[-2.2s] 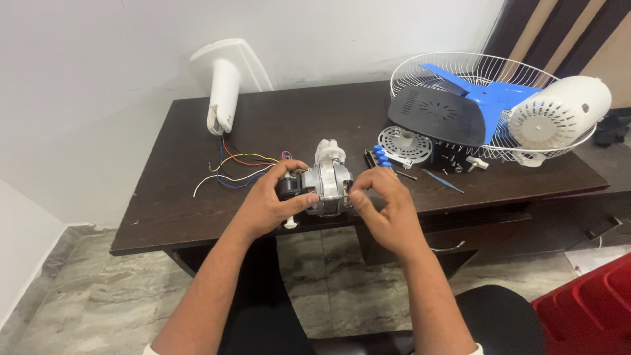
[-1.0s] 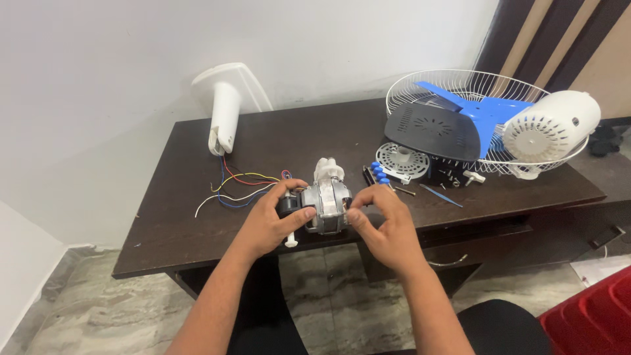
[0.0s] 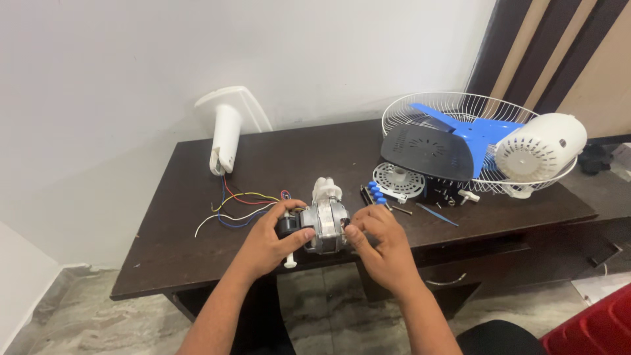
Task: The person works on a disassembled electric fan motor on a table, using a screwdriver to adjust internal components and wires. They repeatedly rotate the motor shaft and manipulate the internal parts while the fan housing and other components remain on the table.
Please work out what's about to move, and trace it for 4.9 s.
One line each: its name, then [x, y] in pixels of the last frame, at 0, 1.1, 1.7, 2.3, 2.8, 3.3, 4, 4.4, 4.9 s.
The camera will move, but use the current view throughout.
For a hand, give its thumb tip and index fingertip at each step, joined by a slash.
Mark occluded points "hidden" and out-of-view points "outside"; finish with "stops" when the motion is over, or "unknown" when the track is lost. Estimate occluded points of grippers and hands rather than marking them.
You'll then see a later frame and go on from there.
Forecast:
right hand: [345, 227]/[353, 228] [343, 228]/[352, 230] [344, 234]/[353, 229] [357, 215]/[356, 219] [346, 227]/[351, 229] stops

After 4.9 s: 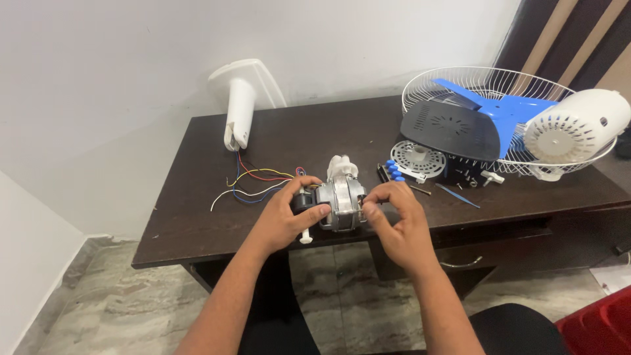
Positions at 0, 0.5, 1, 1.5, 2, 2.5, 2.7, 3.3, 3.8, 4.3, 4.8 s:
right hand: [364, 206]/[370, 203] [365, 211]/[371, 203] [361, 219]/[370, 209] [362, 216]/[370, 210] [371, 211]/[371, 208] [367, 212]/[374, 206] [362, 213]/[372, 209] [368, 210]/[377, 211] [361, 217]/[369, 210] [365, 218]/[370, 211] [365, 212]/[372, 207]

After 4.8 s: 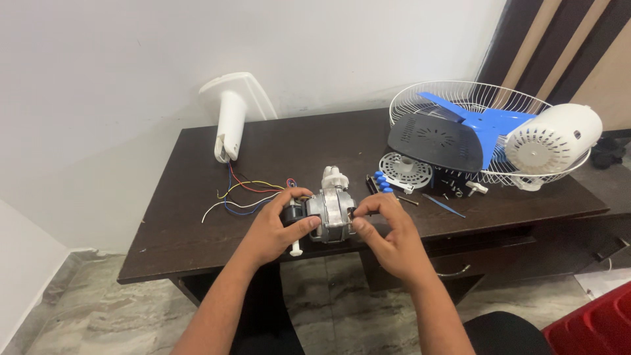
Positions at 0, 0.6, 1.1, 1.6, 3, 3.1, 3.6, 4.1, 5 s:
silver fan motor with wires: [331, 216] [331, 216] [330, 216] [330, 216] [332, 206] [330, 207] [331, 208] [330, 210] [327, 201]
left hand: [317, 223]/[310, 199] [316, 220]/[310, 198] [315, 220]/[310, 199] [317, 220]/[310, 199] [313, 226]/[309, 184] [317, 230]/[309, 186] [316, 232]/[309, 186] [316, 234]/[309, 189] [324, 233]/[308, 183]
right hand: [352, 224]/[359, 219] [350, 228]/[356, 220] [349, 227]/[356, 220] [347, 224]/[354, 218] [352, 215]/[354, 201] [351, 214]/[352, 201] [349, 202]/[362, 192] [347, 212]/[363, 185] [345, 208]/[351, 204]

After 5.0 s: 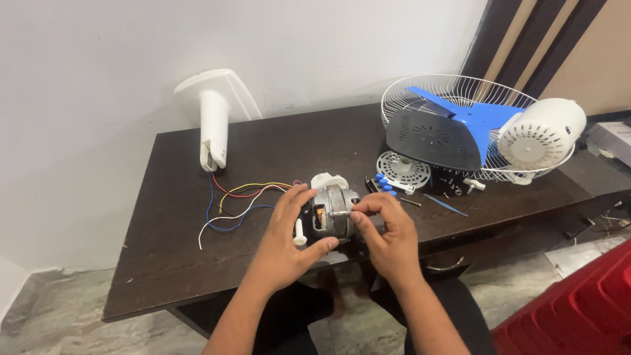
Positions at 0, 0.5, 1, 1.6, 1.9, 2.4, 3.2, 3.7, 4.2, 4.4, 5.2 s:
silver fan motor with wires: [333, 210] [330, 220] [333, 232] [326, 229] [325, 227] [330, 230] [329, 230] [330, 229] [328, 227] [326, 229] [324, 222]
thin blue hand tool: [445, 205] [445, 205] [445, 207] [435, 221] [444, 208] [352, 244] [355, 244] [354, 244] [352, 248] stops
left hand: [334, 244]/[311, 192] [324, 231]/[317, 200] [342, 180]/[326, 197] [330, 191]/[321, 207] [327, 194]/[318, 211] [330, 196]/[324, 207] [326, 194]/[319, 205] [326, 196]/[319, 206] [323, 193]/[315, 207] [323, 193]/[315, 205] [319, 191]/[312, 204]
right hand: [353, 216]/[359, 211] [343, 231]/[346, 228] [453, 218]/[450, 205] [449, 233]/[445, 222] [454, 212]/[450, 203] [364, 252]/[359, 240] [370, 251]/[363, 240] [369, 250]/[362, 241] [375, 259]/[357, 242] stops

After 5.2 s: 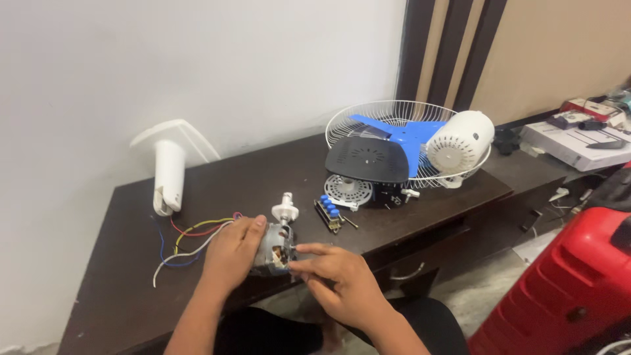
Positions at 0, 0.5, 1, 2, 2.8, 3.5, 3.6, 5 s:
thin blue hand tool: [291, 271] [291, 270] [297, 257] [301, 269] [296, 269] [297, 269] [295, 267] [309, 262]
left hand: [263, 220]/[263, 234] [261, 220]/[264, 229] [262, 221]/[268, 227] [263, 220]/[270, 225] [255, 222]/[263, 221] [255, 227]/[257, 222] [256, 228]/[256, 223] [255, 237]/[249, 227]
right hand: [311, 279]/[294, 267] [310, 280]/[297, 273] [316, 266]/[304, 255] [314, 271]/[306, 263] [298, 273]/[301, 270] [301, 275]/[298, 266] [299, 273]/[296, 263] [309, 271]/[305, 260]

